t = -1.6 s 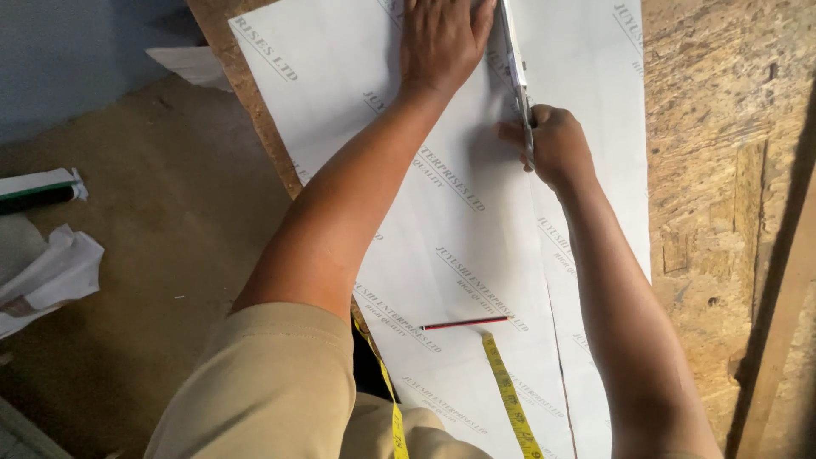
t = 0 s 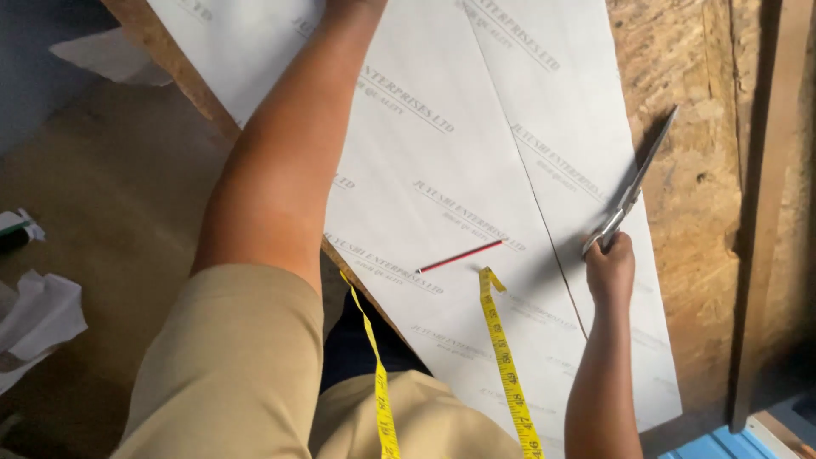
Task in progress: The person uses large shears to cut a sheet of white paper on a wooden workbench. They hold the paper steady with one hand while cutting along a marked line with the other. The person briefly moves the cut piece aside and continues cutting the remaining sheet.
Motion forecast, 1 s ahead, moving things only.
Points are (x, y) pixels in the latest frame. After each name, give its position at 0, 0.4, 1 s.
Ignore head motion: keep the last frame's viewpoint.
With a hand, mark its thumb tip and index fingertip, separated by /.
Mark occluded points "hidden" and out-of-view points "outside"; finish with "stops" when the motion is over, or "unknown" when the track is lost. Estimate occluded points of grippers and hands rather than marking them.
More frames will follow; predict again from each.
large metal shears: (629, 195) (619, 221) (619, 221)
red pencil: (460, 256) (456, 266) (501, 393)
wide white printed sheet with black underside: hidden (436, 239) outside
right hand: (588, 234)/(605, 238) (467, 262)/(463, 246) (498, 392)/(500, 386)

